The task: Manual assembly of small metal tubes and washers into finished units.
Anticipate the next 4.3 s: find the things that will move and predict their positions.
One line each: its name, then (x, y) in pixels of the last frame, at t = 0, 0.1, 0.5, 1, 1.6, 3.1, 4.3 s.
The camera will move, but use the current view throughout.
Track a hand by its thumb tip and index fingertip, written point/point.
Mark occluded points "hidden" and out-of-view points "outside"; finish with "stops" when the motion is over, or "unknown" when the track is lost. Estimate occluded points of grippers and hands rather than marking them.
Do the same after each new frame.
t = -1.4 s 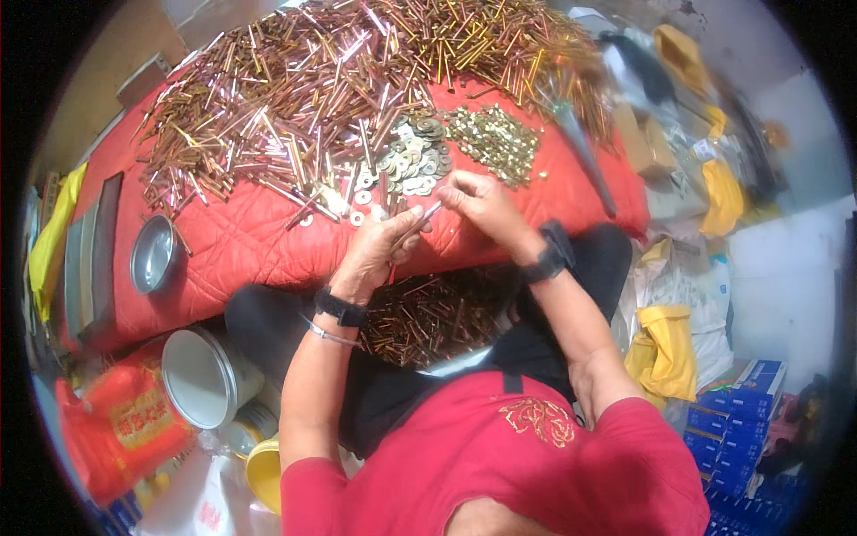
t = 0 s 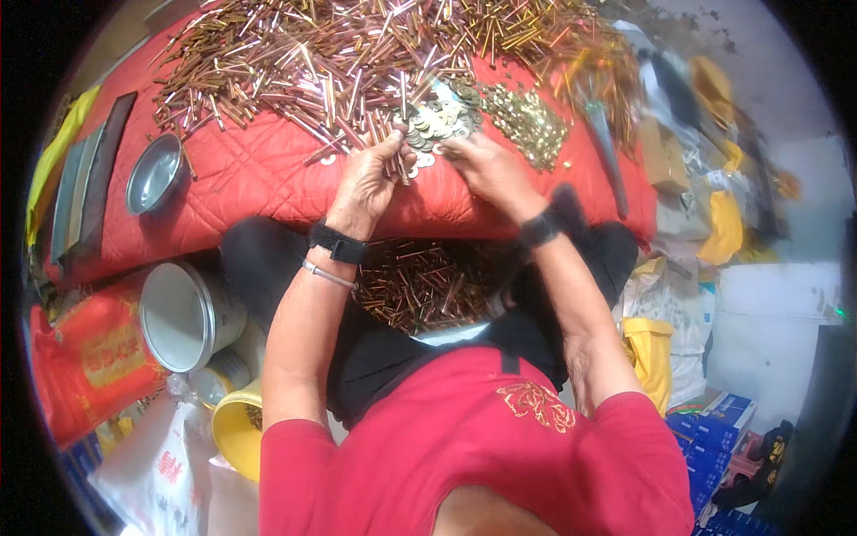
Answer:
copper-pink metal tube: (402, 165) (406, 163) (418, 158) (419, 148) (421, 142) (445, 160) (434, 159)
left hand: (395, 132)/(401, 128) (396, 130)/(403, 129) (405, 128)/(415, 134) (401, 132)/(407, 129) (414, 135)/(417, 129) (389, 123)/(418, 134) (435, 147)/(442, 154)
right hand: (463, 160)/(459, 144) (492, 157)/(492, 143) (501, 154)/(501, 150) (502, 151)/(504, 152) (500, 158)/(494, 153) (471, 175)/(466, 174) (473, 135)/(470, 129)

